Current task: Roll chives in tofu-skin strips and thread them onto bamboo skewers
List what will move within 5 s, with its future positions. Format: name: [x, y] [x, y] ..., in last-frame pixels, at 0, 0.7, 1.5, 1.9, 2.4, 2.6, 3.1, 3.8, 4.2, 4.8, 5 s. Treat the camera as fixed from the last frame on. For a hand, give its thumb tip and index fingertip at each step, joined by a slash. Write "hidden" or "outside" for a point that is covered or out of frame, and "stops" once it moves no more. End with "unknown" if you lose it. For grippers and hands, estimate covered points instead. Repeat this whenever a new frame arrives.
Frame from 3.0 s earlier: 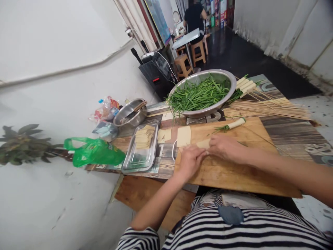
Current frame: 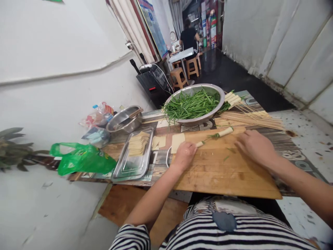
tofu-skin chive roll: [225, 132] [220, 146] [212, 156] [212, 156] [212, 156] [212, 156] [211, 156] [211, 156] [208, 154] [201, 149] [201, 145]
bamboo skewer: hidden [237, 154] [226, 160] [225, 159] [225, 160] [225, 160] [225, 159] [224, 159] [220, 156] [211, 150] [211, 149]
right hand: [237, 141]/[240, 146] [245, 159]/[240, 161] [231, 162]/[230, 168] [231, 162]/[230, 167] [231, 163]/[230, 168] [232, 164]/[229, 167] [231, 164]/[229, 168] [229, 163]/[229, 167] [225, 158]/[224, 163] [215, 151]/[216, 157] [217, 150]/[216, 155]

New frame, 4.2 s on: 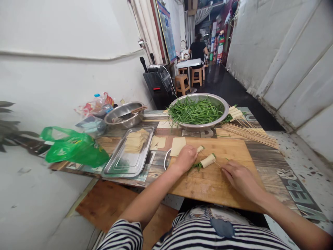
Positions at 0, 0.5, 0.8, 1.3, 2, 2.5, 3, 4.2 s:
tofu-skin chive roll: [208, 161] [201, 155] [201, 152] [230, 146] stops
tofu-skin chive roll: [198, 150] [197, 150] [198, 149] [226, 142] stops
bamboo skewer: [219, 165] [210, 158] [210, 157] [239, 151] [242, 154] [242, 154] [242, 154] hidden
tofu-skin strip: [178, 145] [178, 145] [178, 145] [178, 145] [178, 145] [185, 156] [194, 169] [201, 170]
left hand: [198, 152]/[197, 154] [199, 153]/[197, 157] [200, 153]/[198, 151] [232, 150]/[226, 145] [174, 168]/[179, 164] [176, 168]/[181, 165] [196, 184]/[196, 173] [201, 184]/[202, 166]
right hand: [224, 167]/[222, 173] [214, 160]/[214, 166] [217, 159]/[215, 164] [246, 154]/[242, 155] [180, 154]/[181, 157] unknown

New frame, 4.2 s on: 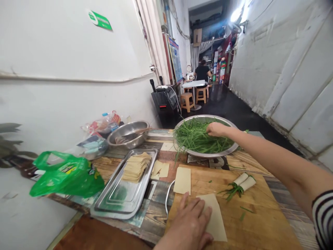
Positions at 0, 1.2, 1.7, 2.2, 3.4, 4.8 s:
small bunch of chives: hidden [217, 129] [211, 121] [211, 116] [218, 103] [207, 133]
right hand: [211, 135]/[211, 137] [217, 127]/[216, 129] [214, 120]/[216, 122] [207, 116]/[212, 117] [222, 92]/[224, 92] [211, 143]/[207, 144]

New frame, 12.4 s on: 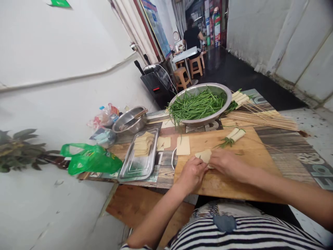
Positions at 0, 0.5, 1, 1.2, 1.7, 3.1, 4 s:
left hand: [208, 167]/[207, 171] [207, 169]/[208, 166] [205, 166]/[207, 168] [205, 165]/[207, 165] [203, 166]/[203, 165] [201, 158]/[201, 159] [202, 154]/[202, 150]
right hand: [209, 165]/[212, 169] [208, 164]/[216, 170] [209, 167]/[209, 169] [209, 167]/[210, 168] [207, 163]/[209, 164] [205, 158]/[206, 158] unknown

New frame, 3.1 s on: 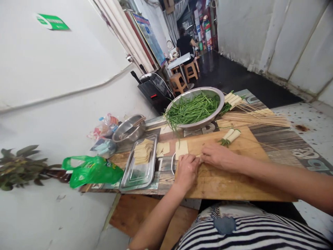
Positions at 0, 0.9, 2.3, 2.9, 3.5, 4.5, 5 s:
tofu-skin chive roll: [234, 136] [234, 136] [219, 167] [217, 166] [210, 161] [208, 156] [237, 136]
tofu-skin chive roll: [228, 135] [228, 135] [214, 163] [212, 163] [205, 157] [204, 154] [233, 133]
bamboo skewer: [258, 142] hidden [233, 166] [232, 166] [223, 159] [213, 158] hidden
tofu-skin strip: [199, 158] [202, 153] [204, 151] [205, 151] [204, 150] [201, 150] [229, 130]
left hand: [200, 161]/[200, 162] [201, 157]/[201, 153] [202, 155]/[202, 157] [202, 155]/[202, 157] [202, 154]/[204, 157] [206, 160]/[204, 158] [234, 141]/[227, 135]

